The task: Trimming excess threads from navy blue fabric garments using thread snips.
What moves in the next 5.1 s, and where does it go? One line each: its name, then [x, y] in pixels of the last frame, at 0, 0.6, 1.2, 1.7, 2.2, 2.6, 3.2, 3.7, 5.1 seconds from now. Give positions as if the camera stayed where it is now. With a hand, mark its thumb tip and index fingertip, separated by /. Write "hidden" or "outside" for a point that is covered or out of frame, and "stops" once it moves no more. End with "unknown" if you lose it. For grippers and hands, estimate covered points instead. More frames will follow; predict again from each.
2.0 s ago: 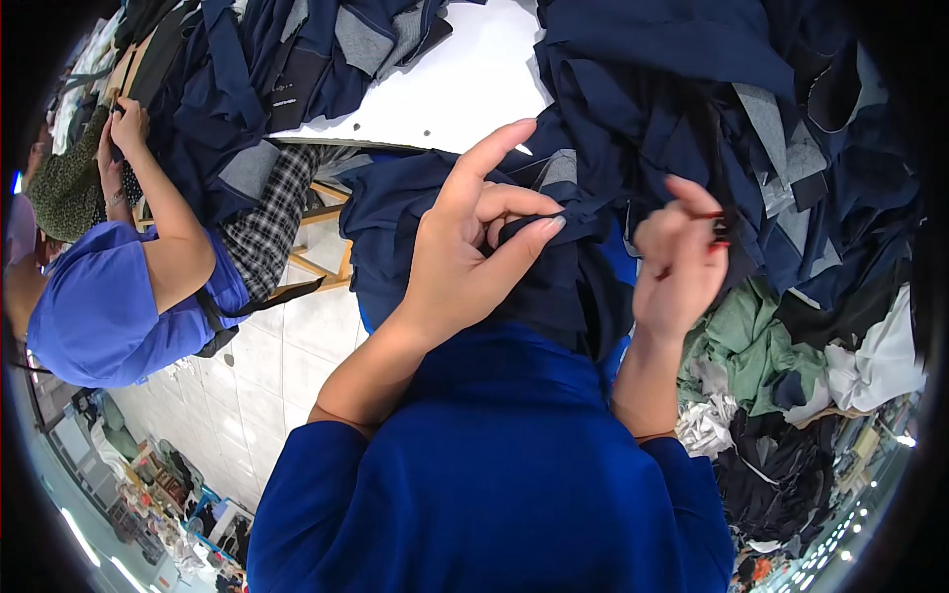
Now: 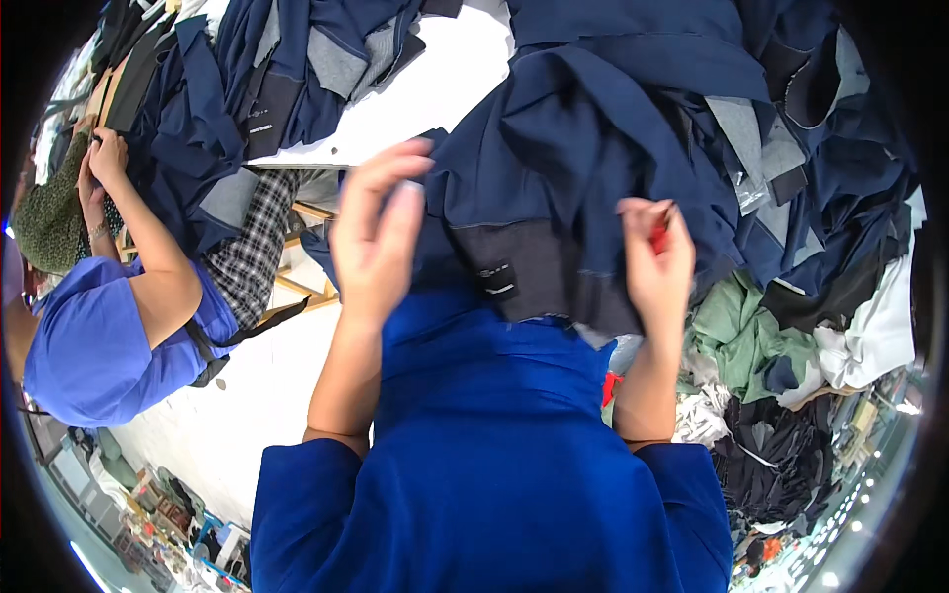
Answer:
red thread snips: [660, 230] [589, 273] [568, 286] [496, 236] [628, 320] [702, 362] [596, 423] [761, 492] [665, 276]
navy trousers with grey pockets: [541, 200] [490, 208] [451, 223] [451, 230] [554, 214] [531, 245] [518, 245] [598, 274] [518, 200]
left hand: [411, 191]/[421, 164] [501, 226]/[508, 200] [273, 227]/[323, 178] [276, 228]/[329, 176] [415, 198]/[393, 166] [444, 212]/[435, 200] [520, 354]/[540, 290] [530, 249]/[555, 224] [495, 200]/[498, 186]
right hand: [633, 211]/[636, 224] [541, 286]/[566, 260] [537, 299]/[559, 291] [481, 239]/[502, 227] [579, 301]/[609, 315] [668, 318]/[682, 343] [572, 387]/[587, 392] [769, 445]/[762, 453] [659, 253]/[647, 256]

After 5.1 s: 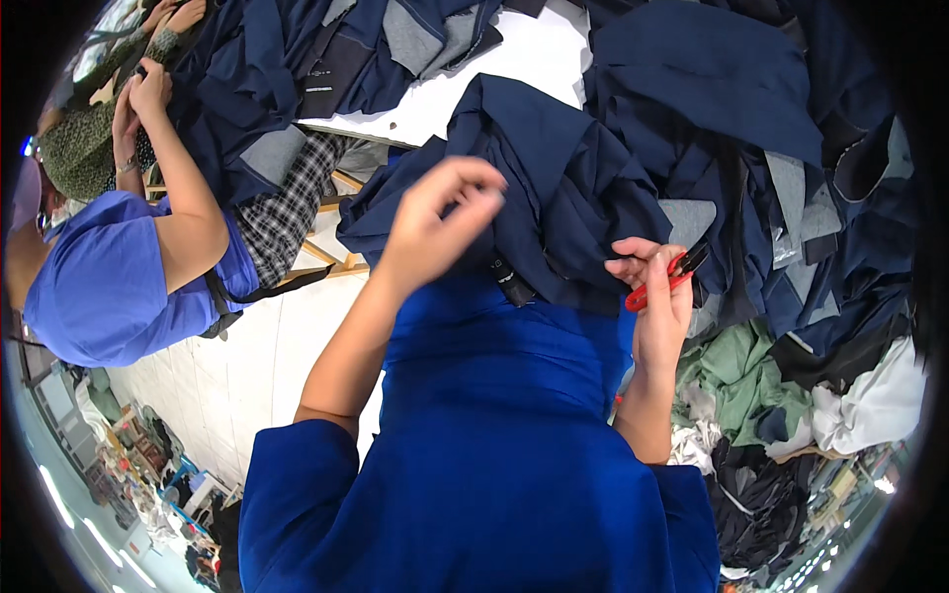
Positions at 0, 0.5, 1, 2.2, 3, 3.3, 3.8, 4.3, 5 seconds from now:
red thread snips: [666, 277] [685, 275] [669, 228] [627, 322] [616, 300] [607, 289] [618, 267] [693, 295] [686, 303]
navy trousers with grey pockets: [519, 200] [504, 193] [495, 192] [495, 200] [503, 195] [501, 195] [500, 197] [507, 196] [517, 200]
left hand: [496, 200]/[500, 186] [538, 230]/[533, 236] [566, 301]/[564, 261] [568, 287]/[570, 274] [557, 269]/[557, 256] [559, 273]/[559, 260] [567, 287]/[567, 273] [601, 272]/[607, 258] [606, 277]/[610, 278]
right hand: [660, 254]/[648, 257] [683, 282]/[678, 252] [648, 227]/[623, 197] [571, 327]/[600, 271] [598, 306]/[604, 280] [590, 290]/[596, 271] [600, 289]/[612, 262] [655, 288]/[645, 288] [653, 298]/[648, 283]

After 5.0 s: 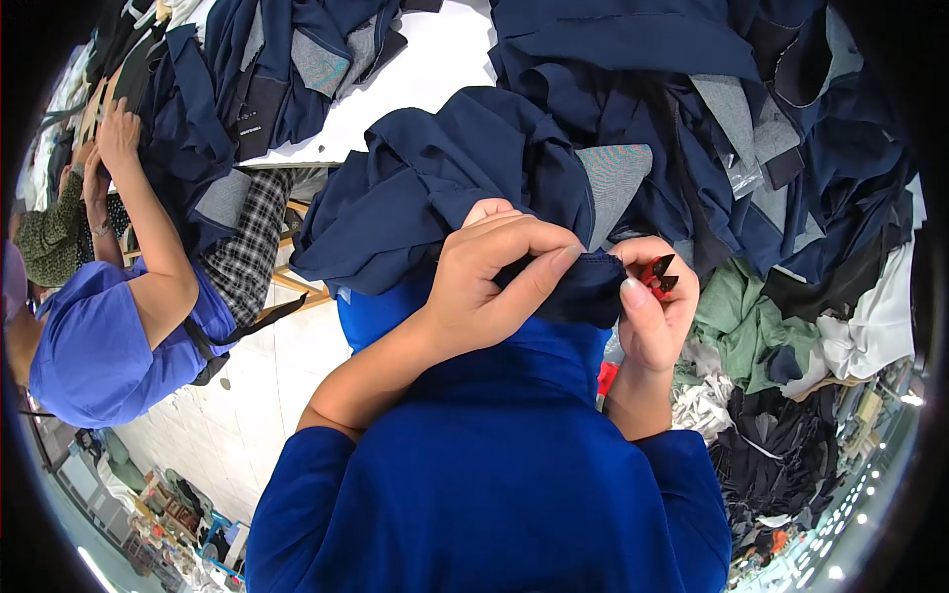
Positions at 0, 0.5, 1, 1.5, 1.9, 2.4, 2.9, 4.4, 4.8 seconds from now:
red thread snips: [655, 279] [655, 274] [653, 280] [652, 281] [653, 281] [640, 257] [609, 278] stops
left hand: [563, 256]/[569, 257] [565, 255]/[568, 253] [553, 259]/[562, 254] [557, 259]/[564, 255] [556, 260]/[563, 256] [555, 259]/[555, 249] [547, 244]/[549, 231] stops
right hand: [617, 275]/[612, 260] [610, 269]/[602, 262] [605, 269]/[600, 263] [604, 268]/[601, 264] [603, 267]/[599, 262] [604, 278]/[644, 214] [579, 269]/[610, 233] [579, 267]/[598, 241] [578, 271]/[601, 241]

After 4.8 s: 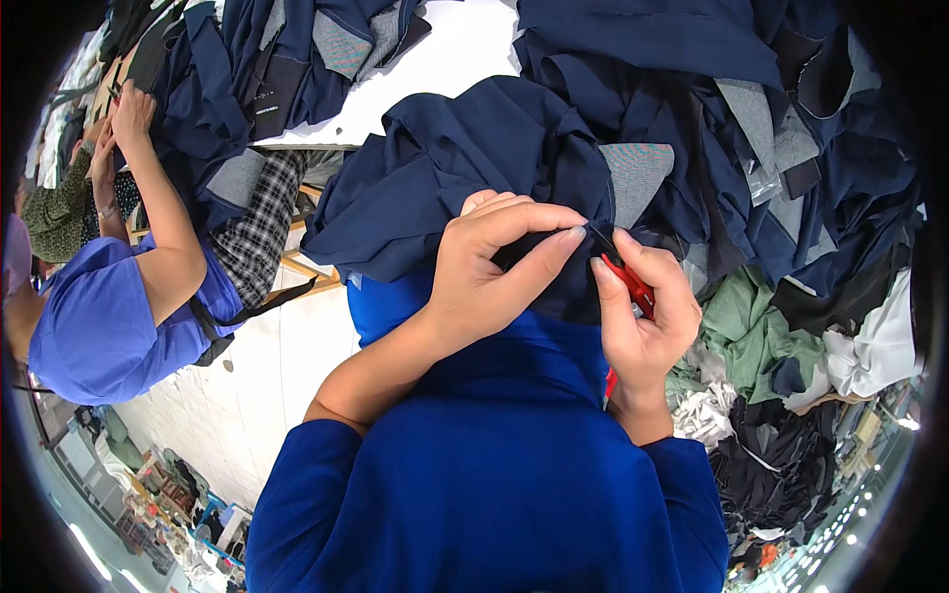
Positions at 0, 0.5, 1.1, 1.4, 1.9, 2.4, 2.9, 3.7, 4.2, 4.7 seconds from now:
red thread snips: [626, 274] [660, 253] [625, 240] [640, 242] [627, 279] [631, 278] [630, 279] [608, 288] [609, 274] [600, 283]
navy trousers with grey pockets: [477, 178] [478, 176] [470, 170] [463, 168] [458, 169] [460, 171] [463, 167] [460, 174] stops
left hand: [570, 243]/[574, 228] [579, 255]/[586, 240] [579, 286]/[586, 266] [570, 239]/[580, 221] [558, 226]/[576, 214] [557, 230]/[575, 220] [556, 232]/[573, 224] [529, 241]/[551, 242] [543, 255]/[571, 261] [535, 243]/[549, 243]
right hand: [597, 267]/[623, 238] [615, 252]/[618, 236] [581, 244]/[585, 239] [627, 259]/[652, 204] [598, 280]/[627, 231] [598, 272]/[637, 227] [594, 274]/[631, 229] [584, 287]/[608, 242] [587, 274]/[610, 235] [579, 285]/[600, 235]

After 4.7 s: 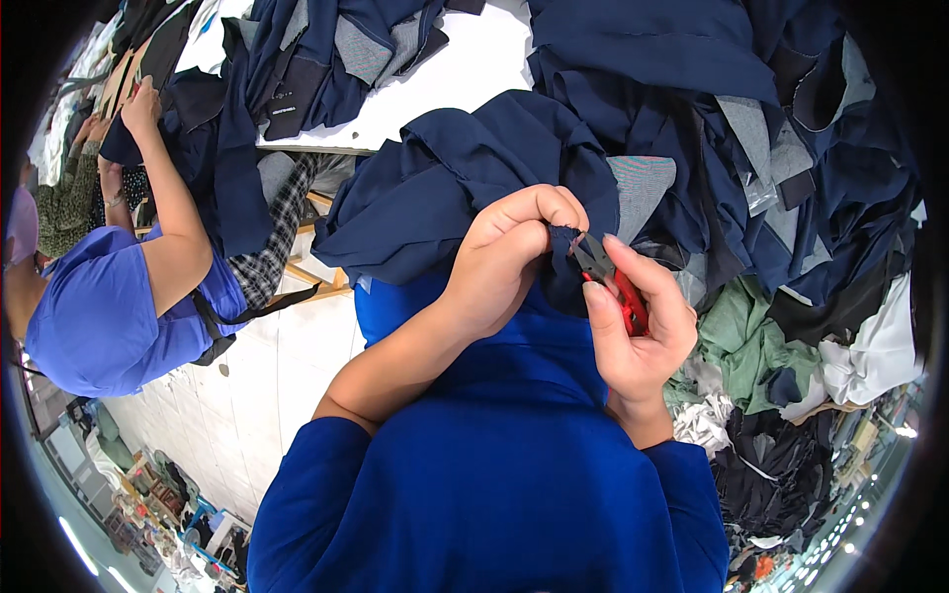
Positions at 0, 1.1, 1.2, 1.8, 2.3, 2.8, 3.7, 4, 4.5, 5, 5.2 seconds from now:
red thread snips: [611, 282] [606, 279] [605, 279] [605, 281] [604, 281] [601, 277] [598, 271] [604, 270] [607, 260] [616, 265] [642, 274]
left hand: [550, 244]/[564, 243] [559, 244]/[566, 251] [558, 243]/[565, 250] [559, 247]/[566, 255] [560, 240]/[559, 246] [561, 232]/[559, 243] [558, 220]/[547, 240] [566, 230]/[557, 246] [569, 236]/[562, 250] [567, 235]/[566, 247] [571, 246]/[581, 258]
right hand: [591, 285]/[611, 237] [581, 276]/[608, 239] [581, 277]/[608, 240] [583, 278]/[606, 243] [580, 280]/[606, 245] [579, 274]/[606, 241] [577, 268]/[599, 234] [582, 265]/[605, 231] [590, 262]/[607, 229] [590, 258]/[617, 222] [592, 268]/[623, 218]

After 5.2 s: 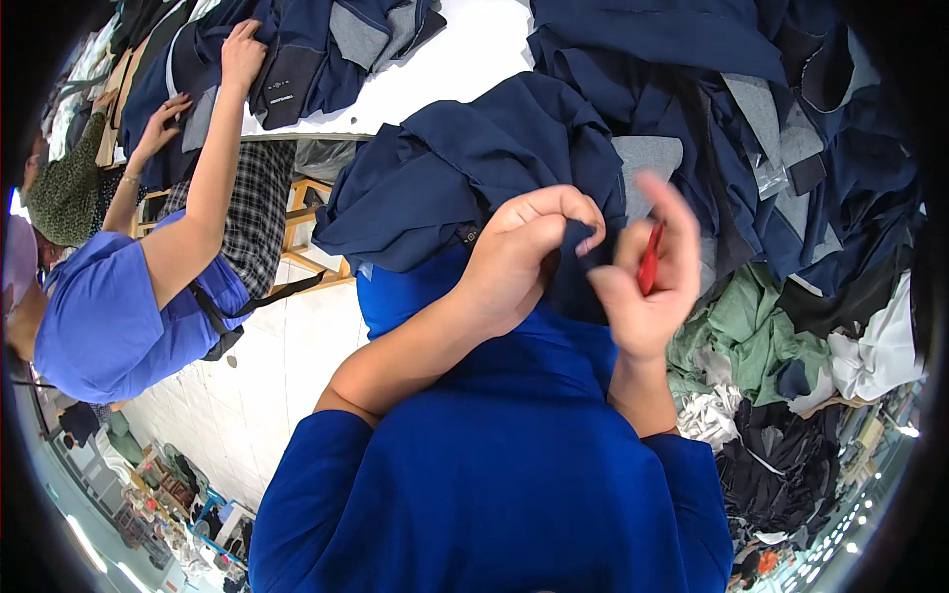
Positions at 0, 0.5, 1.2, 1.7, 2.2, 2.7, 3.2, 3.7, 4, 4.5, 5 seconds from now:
red thread snips: [649, 256] [726, 217] [696, 221] [759, 208] [630, 270] [613, 242] [617, 238] [741, 193] [654, 232] [682, 203] [594, 185]
navy trousers with grey pockets: [483, 170] [486, 176] [486, 171] [490, 167] [484, 158] [486, 171] [480, 171] [482, 172] [481, 164] [483, 158] [459, 188]
left hand: [575, 227]/[585, 239] [583, 244]/[593, 254] [571, 227]/[580, 215] [558, 226]/[575, 209] [559, 224]/[575, 189] [561, 191]/[547, 131] [564, 196]/[551, 133] [571, 217]/[557, 133] [566, 210]/[555, 131] [402, 197]/[378, 125] [401, 173]/[419, 155]
right hand: [597, 250]/[628, 198] [679, 190]/[663, 184] [664, 192]/[657, 188] [720, 182]/[705, 165] [608, 220]/[617, 209] [589, 243]/[609, 204] [593, 235]/[613, 200] [705, 181]/[699, 179] [637, 207]/[651, 181] [647, 194]/[658, 183] [544, 243]/[575, 170]

